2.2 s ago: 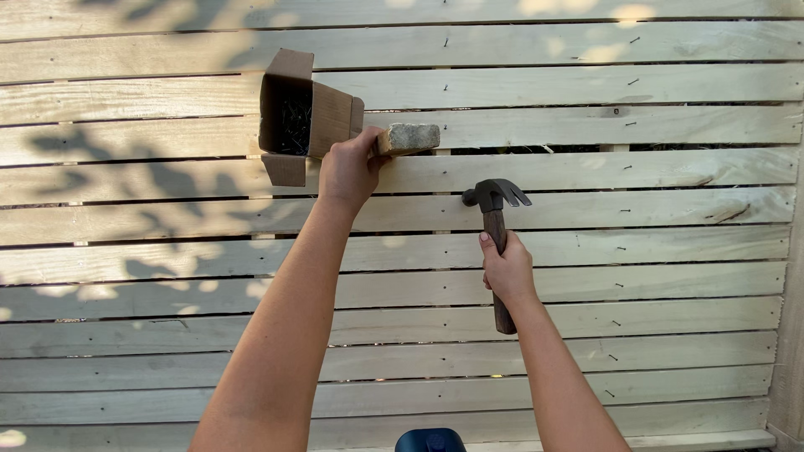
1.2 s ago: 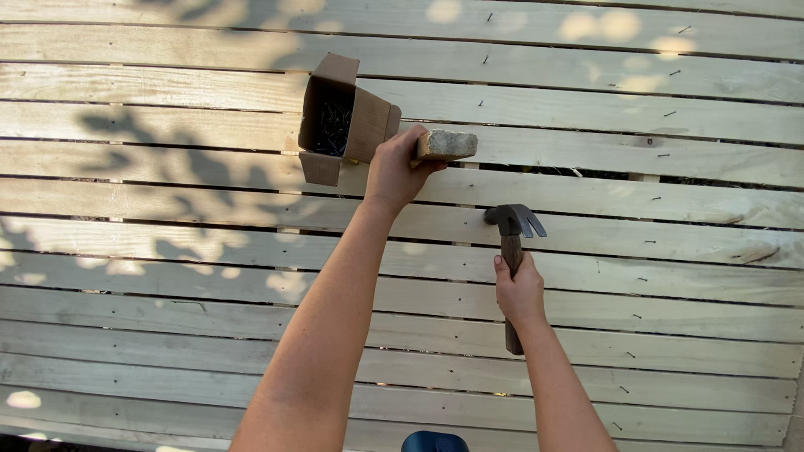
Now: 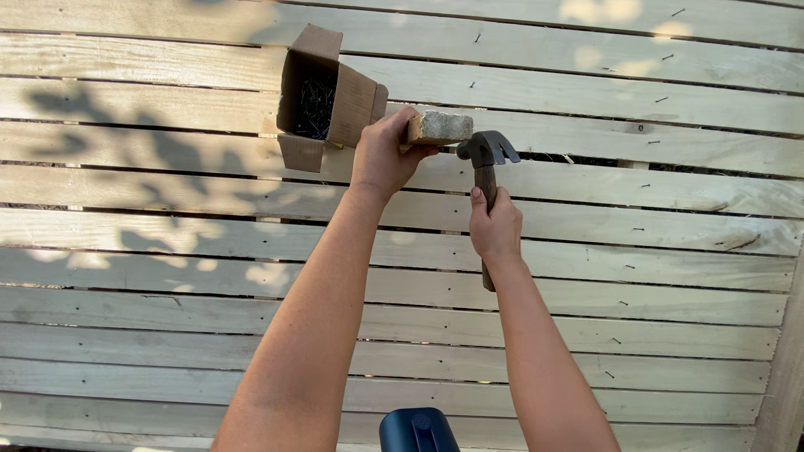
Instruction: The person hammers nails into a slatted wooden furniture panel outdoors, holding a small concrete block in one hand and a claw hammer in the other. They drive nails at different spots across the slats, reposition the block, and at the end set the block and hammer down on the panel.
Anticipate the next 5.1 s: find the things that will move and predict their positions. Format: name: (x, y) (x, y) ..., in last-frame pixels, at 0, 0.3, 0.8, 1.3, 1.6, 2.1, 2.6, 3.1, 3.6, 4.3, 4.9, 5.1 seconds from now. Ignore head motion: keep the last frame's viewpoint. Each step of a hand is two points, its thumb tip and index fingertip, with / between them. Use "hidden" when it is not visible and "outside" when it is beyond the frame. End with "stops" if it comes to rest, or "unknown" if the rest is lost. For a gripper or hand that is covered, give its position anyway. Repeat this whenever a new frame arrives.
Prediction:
claw hammer with dark wooden handle: (485, 182) (484, 182) (493, 193) (491, 206) (490, 208) (496, 206) (499, 203) (484, 198) (502, 125) (497, 140) (512, 165) (522, 163)
rectangular tan block with grey end: (435, 129) (434, 125) (426, 124) (519, 20) (451, 77) (457, 80) (464, 99) (431, 85) (416, 77) (408, 81) (422, 143) (434, 127)
left hand: (438, 149)/(420, 127) (436, 145)/(423, 118) (419, 143)/(406, 126) outside (443, 102)/(425, 80) (446, 104)/(431, 81) (453, 119)/(435, 102) (419, 106)/(406, 92) (406, 100)/(391, 79) (405, 104)/(391, 93) (418, 124)/(400, 115) (393, 119)/(370, 88)
right hand: (475, 199)/(481, 213) (473, 191)/(483, 208) (486, 188)/(482, 206) (487, 198)/(480, 210) (488, 202)/(481, 214) (494, 201)/(485, 215) (497, 198)/(490, 215) (480, 191)/(473, 213) (482, 140)/(489, 139) (478, 150)/(484, 151) (494, 173)/(499, 176) (502, 173)/(507, 175)

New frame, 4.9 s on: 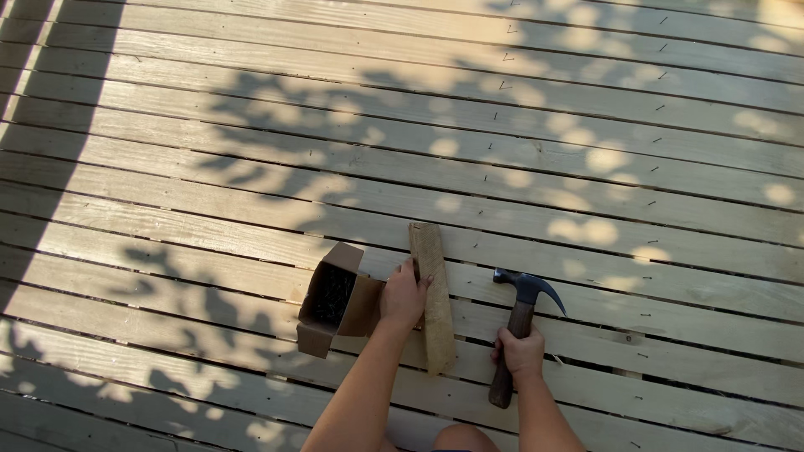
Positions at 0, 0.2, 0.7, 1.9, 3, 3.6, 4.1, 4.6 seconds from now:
claw hammer with dark wooden handle: (519, 323) (529, 322) (534, 304) (527, 312) (553, 319) (557, 318) (494, 300) (505, 319)
rectangular tan block with grey end: (432, 296) (440, 296) (440, 296) (419, 294) (440, 276) (449, 279) (434, 277) (435, 279)
open cardboard box of nails: (339, 301) (339, 301) (327, 292) (263, 295) stops
left hand: (431, 277)/(416, 265) (407, 278)/(388, 254) (373, 286)/(366, 292) (437, 303)/(392, 273) (458, 287)/(441, 266) (458, 288)/(441, 272) (450, 287)/(433, 272) (451, 289)/(433, 273)
right hand: (501, 328)/(506, 331) (509, 328)/(514, 331) (512, 308)/(517, 311) (508, 321)/(515, 322) (528, 340)/(535, 326) (531, 340)/(533, 315) (483, 330)/(493, 324) (490, 343)/(498, 333)

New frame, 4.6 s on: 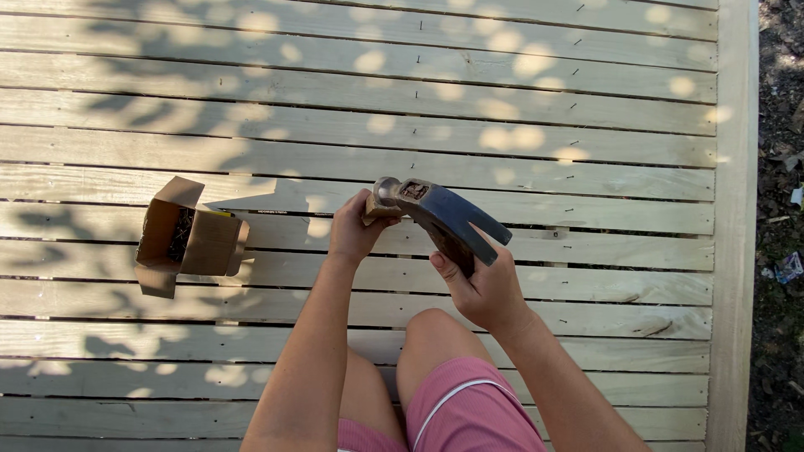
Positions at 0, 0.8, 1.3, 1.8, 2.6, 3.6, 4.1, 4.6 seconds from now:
claw hammer with dark wooden handle: (446, 230) (445, 231) (450, 231) (477, 226) (442, 243) (473, 219) (454, 192) (429, 183)
rectangular tan block with grey end: (378, 206) (379, 207) (379, 207) (395, 205) (390, 205) (404, 163) (352, 225) (356, 243)
left hand: (398, 219)/(379, 205) (400, 217)/(379, 205) (396, 218)/(376, 206) (400, 220)/(380, 207) (392, 221)/(380, 202) (426, 175)/(412, 156) (356, 205)/(327, 183) (371, 180)/(318, 143)
right hand: (433, 254)/(441, 245) (436, 256)/(443, 251) (436, 252)/(445, 246) (467, 250)/(473, 250) (444, 263)/(461, 264) (465, 230)/(482, 220) (439, 197)/(456, 164) (418, 161)/(437, 107)

